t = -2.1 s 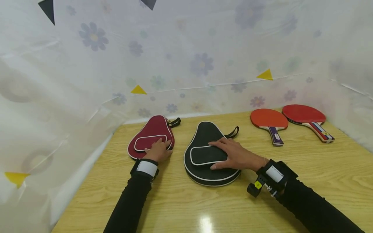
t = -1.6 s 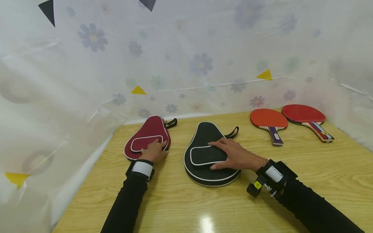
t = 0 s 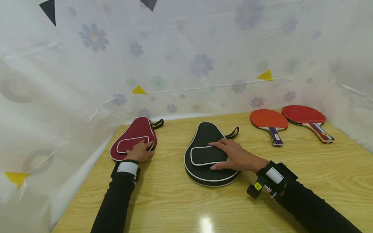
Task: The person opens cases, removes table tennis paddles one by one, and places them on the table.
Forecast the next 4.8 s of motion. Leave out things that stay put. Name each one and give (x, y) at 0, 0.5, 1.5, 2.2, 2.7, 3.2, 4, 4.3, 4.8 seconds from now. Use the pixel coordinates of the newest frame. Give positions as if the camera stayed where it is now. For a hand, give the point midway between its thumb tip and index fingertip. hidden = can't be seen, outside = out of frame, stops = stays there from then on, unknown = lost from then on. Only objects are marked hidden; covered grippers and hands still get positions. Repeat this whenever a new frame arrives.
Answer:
maroon paddle case with white trim: (135, 141) (130, 141) (120, 142) stops
right hand: (213, 156) (213, 155) (213, 156) (212, 156) (211, 155) (207, 156) (205, 161) stops

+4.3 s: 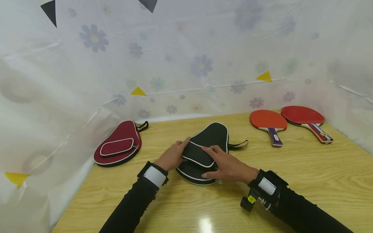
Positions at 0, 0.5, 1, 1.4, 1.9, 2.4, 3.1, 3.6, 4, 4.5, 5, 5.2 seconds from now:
black paddle case with white trim: (205, 153) (204, 152) (204, 152) (204, 151) (204, 151) (204, 150) (205, 148) stops
left hand: (189, 148) (183, 147) (177, 150) (181, 156) (182, 157) (181, 154) (180, 147) (180, 146) stops
right hand: (205, 161) (203, 162) (200, 162) (205, 159) (202, 165) (199, 166) (195, 166) (193, 166) (191, 165) (189, 165) (188, 149) (191, 142)

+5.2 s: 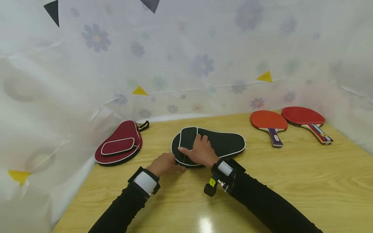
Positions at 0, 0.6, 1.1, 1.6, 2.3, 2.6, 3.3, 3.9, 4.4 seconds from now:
right hand: (191, 142) (189, 143) (190, 144) (195, 146) (199, 146) (202, 146) (187, 145) stops

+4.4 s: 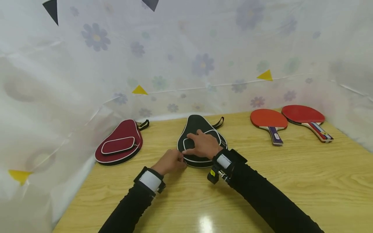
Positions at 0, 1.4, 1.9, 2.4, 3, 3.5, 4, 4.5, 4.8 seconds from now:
left hand: (185, 167) (192, 165) (192, 164) stops
right hand: (188, 144) (201, 148) (200, 140) (200, 143) (206, 145) (209, 145) (211, 144) (211, 139) (212, 138)

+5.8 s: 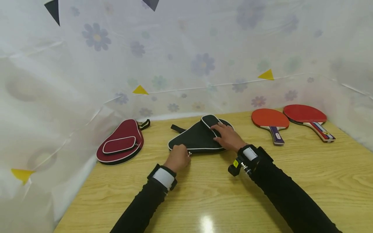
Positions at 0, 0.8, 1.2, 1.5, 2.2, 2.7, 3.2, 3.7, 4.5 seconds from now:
left hand: (187, 159) (188, 159) (188, 160) (187, 162) (187, 166) (186, 167) (187, 167) (188, 166) (191, 162)
right hand: (215, 133) (198, 138) (186, 146) (186, 145) (190, 146) (196, 149) (201, 151) (203, 150) (209, 151)

